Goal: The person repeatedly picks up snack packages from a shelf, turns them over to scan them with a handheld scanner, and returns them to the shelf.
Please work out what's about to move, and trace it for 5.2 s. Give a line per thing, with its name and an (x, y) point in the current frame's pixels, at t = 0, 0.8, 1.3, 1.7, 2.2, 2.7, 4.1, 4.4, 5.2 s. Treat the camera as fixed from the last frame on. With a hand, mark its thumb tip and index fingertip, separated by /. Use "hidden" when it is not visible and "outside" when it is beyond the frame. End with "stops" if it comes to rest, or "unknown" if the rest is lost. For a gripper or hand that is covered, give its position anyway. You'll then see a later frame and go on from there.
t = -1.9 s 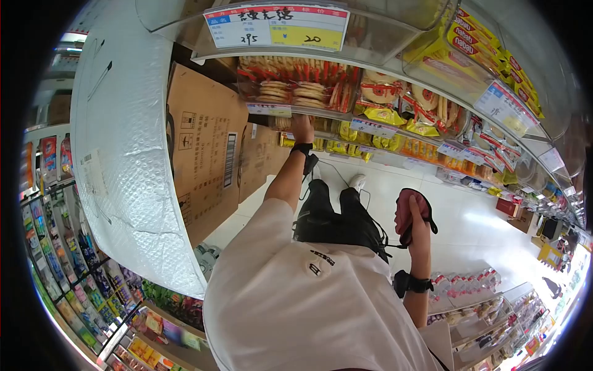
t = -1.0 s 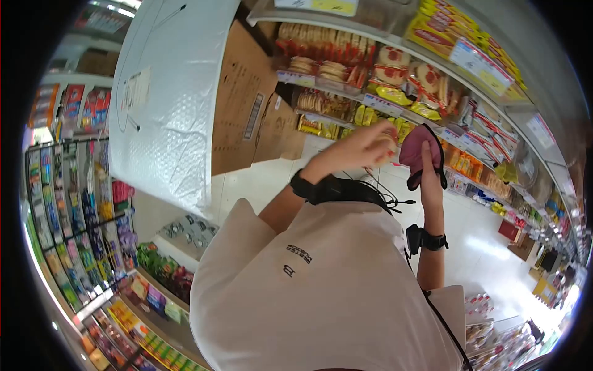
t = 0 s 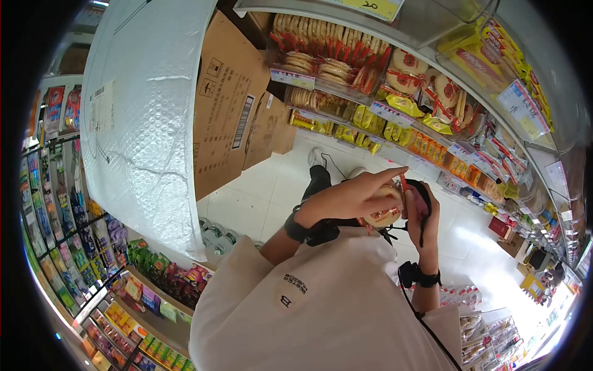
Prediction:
pink cloth with black trim: (417, 204) (417, 168) (461, 174) (460, 192) (483, 204) (453, 200) (461, 202) (462, 207) (447, 184)
round rice cracker packet: (384, 205) (398, 183) (434, 190) (452, 168) (475, 166) (456, 169) (456, 174) (448, 171) (449, 155)
left hand: (395, 204)/(407, 167) (406, 140)/(423, 133) (445, 168)/(450, 147) (438, 125)/(458, 104) (453, 148)/(448, 128) (440, 130)/(475, 135) (459, 142)/(467, 148) (453, 142)/(464, 143) (436, 123)/(455, 119)
right hand: (406, 194)/(404, 193) (408, 180)/(431, 149) (452, 180)/(474, 148) (459, 196)/(464, 168) (477, 193)/(482, 173) (437, 212)/(477, 182) (465, 186)/(459, 172) (461, 190)/(457, 180) (472, 180)/(453, 166)

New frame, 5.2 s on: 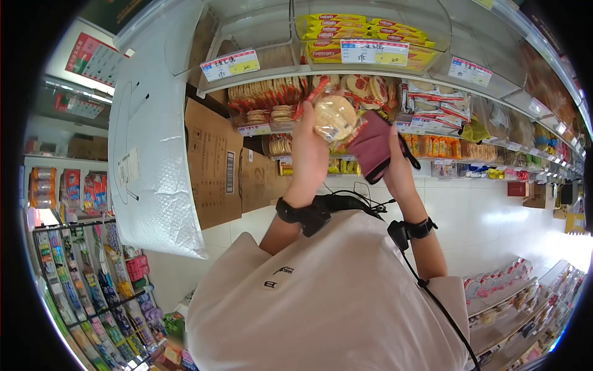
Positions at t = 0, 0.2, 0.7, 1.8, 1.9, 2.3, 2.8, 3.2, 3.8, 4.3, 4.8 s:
pink cloth with black trim: (373, 146) (369, 159) (371, 148) (403, 157) (407, 156) (413, 165) (414, 173) (414, 175) (404, 173) (365, 174) (383, 200)
round rice cracker packet: (335, 118) (355, 120) (348, 127) (361, 154) (344, 131) (323, 94) (330, 84) (335, 82) stops
left hand: (307, 103)/(332, 95) (334, 106)/(344, 107) (361, 117)/(363, 115) (362, 150)/(357, 141) (346, 128)/(336, 119) (322, 82)/(311, 77) (329, 74)/(317, 65) (344, 84)/(330, 70) (328, 103)/(323, 101) (298, 148)/(297, 153) (296, 143)/(291, 145)
right hand: (389, 130)/(373, 131) (375, 139)/(363, 129) (367, 162)/(370, 135) (399, 145)/(394, 143) (408, 143)/(403, 142) (415, 149)/(408, 150) (416, 158)/(407, 164) (416, 159)/(407, 171) (406, 157)/(398, 167) (360, 157)/(361, 166) (380, 196)/(382, 189)

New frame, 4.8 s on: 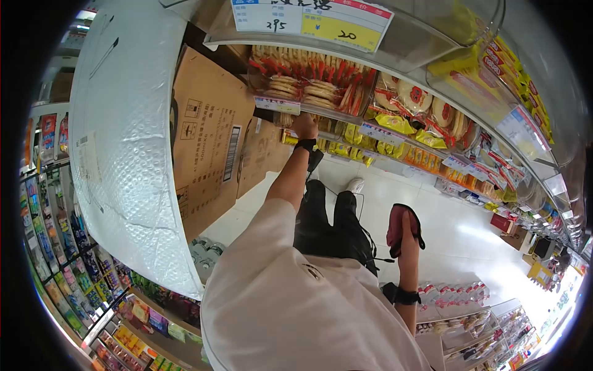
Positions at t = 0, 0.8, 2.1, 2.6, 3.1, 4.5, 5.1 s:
pink cloth with black trim: (401, 227) (411, 206) (482, 222) (455, 232) (464, 245) (459, 214) (471, 216)
round rice cracker packet: hidden (349, 172) (449, 217) (450, 198) (453, 215) (441, 208) (428, 211)
left hand: (315, 119)/(308, 120) (343, 151)/(352, 145) (467, 222)/(463, 196) (468, 191)/(457, 171) (469, 209)/(467, 189) (457, 207)/(457, 179) (447, 172)/(438, 179)
right hand: (401, 224)/(403, 214) (420, 199)/(411, 193) (486, 207)/(481, 190) (449, 227)/(446, 209) (465, 231)/(456, 219) (457, 213)/(471, 198) (467, 212)/(472, 197)

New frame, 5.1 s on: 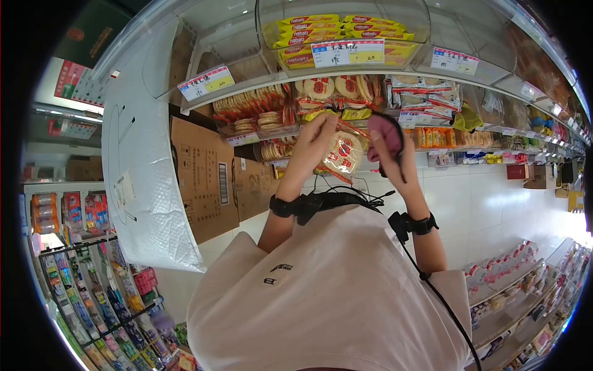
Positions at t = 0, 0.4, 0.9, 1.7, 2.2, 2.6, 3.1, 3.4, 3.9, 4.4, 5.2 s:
pink cloth with black trim: (386, 139) (351, 138) (343, 142) (375, 142) (340, 159) (334, 150) (364, 133) (371, 141) (373, 161) (396, 145) (408, 155)
round rice cracker packet: (342, 152) (336, 140) (338, 138) (340, 134) (332, 120) (339, 131) (346, 142) (346, 140) (352, 140) (365, 129) (380, 165)
left hand: (333, 117)/(338, 127) (329, 108)/(345, 111) (315, 111)/(354, 114) (323, 110)/(342, 114) (301, 108)/(342, 96) (312, 109)/(357, 102) (347, 116)/(355, 130) (343, 110)/(354, 125) (370, 146)/(365, 122) (370, 136)/(364, 121) (375, 168)/(372, 157)
right hand: (377, 137)/(378, 125) (352, 141)/(351, 115) (342, 148)/(339, 124) (367, 131)/(362, 121) (338, 167)/(339, 133) (334, 159)/(331, 136) (365, 126)/(360, 116) (365, 130)/(360, 133) (394, 119)/(360, 126) (388, 129)/(395, 117) (390, 143)/(389, 146)

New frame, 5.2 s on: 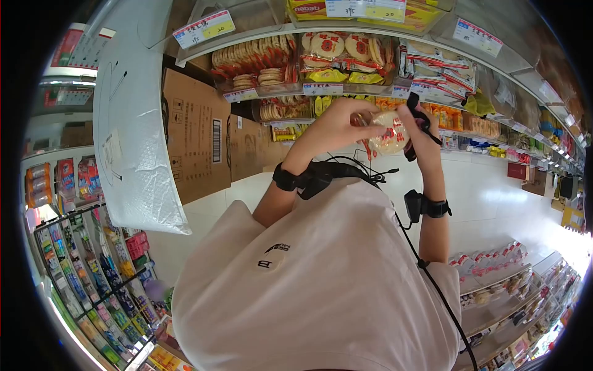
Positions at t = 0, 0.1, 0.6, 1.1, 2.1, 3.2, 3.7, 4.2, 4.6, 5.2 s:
pink cloth with black trim: (419, 125) (413, 124) (376, 113) (367, 115) (404, 133) (363, 148) (361, 167) (365, 166) (369, 161) (356, 98)
round rice cracker packet: (387, 132) (380, 119) (334, 97) (311, 80) (330, 44) stops
round rice cracker packet: hidden hidden hidden hidden hidden hidden hidden hidden (282, 111) (303, 107)
left hand: (383, 133)/(380, 121) (376, 121)/(374, 109) (325, 97)/(322, 89) (304, 86)/(300, 78) (303, 47)/(290, 37) (283, 105)/(279, 108) (279, 108)/(271, 109) (287, 110)/(279, 108) (281, 107)/(282, 107) (303, 102)/(303, 87)
right hand: (400, 108)/(399, 113) (402, 106)/(398, 104) (376, 87)/(370, 88) (357, 97)/(355, 106) (403, 114)/(391, 117) (358, 133)/(354, 142) (359, 152)/(354, 162) (362, 151)/(358, 161) (366, 146)/(360, 155) (347, 95)/(350, 81)

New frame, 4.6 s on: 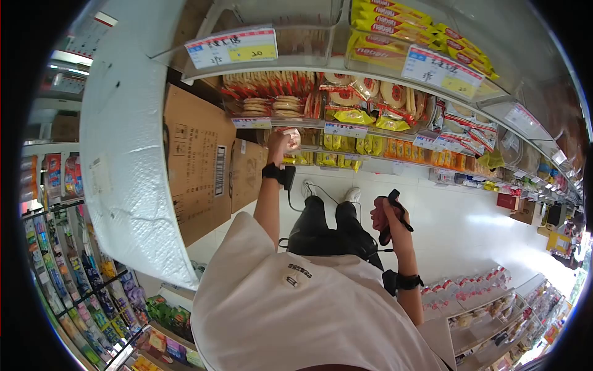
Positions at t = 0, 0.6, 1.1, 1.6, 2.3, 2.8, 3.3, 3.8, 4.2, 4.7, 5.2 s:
pink cloth with black trim: (386, 215) (400, 169) (404, 195) (412, 203) (433, 191) (389, 182) (430, 147) (444, 161) (420, 161) (439, 152) (440, 169)
round rice cracker packet: (290, 139) (339, 168) (380, 171) (389, 170) (384, 159) (378, 153) (408, 153) (413, 146) (414, 170) (408, 167) (421, 146)
left hand: (290, 135)/(290, 134) (342, 165)/(341, 141) (374, 151)/(383, 135) (386, 137)/(415, 135) (376, 128)/(396, 120) (367, 115)/(408, 125) (416, 144)/(424, 146) (423, 141)/(402, 103) (425, 144)/(434, 139) (437, 168)/(429, 152) (428, 161)/(413, 126)
right hand: (386, 200)/(377, 206) (393, 166)/(397, 148) (390, 186)/(384, 182) (402, 190)/(396, 192) (426, 181)/(425, 167) (381, 193)/(399, 155) (428, 145)/(430, 128) (421, 154)/(428, 136) (422, 153)/(416, 127) (439, 156)/(441, 125) (419, 171)/(431, 159)

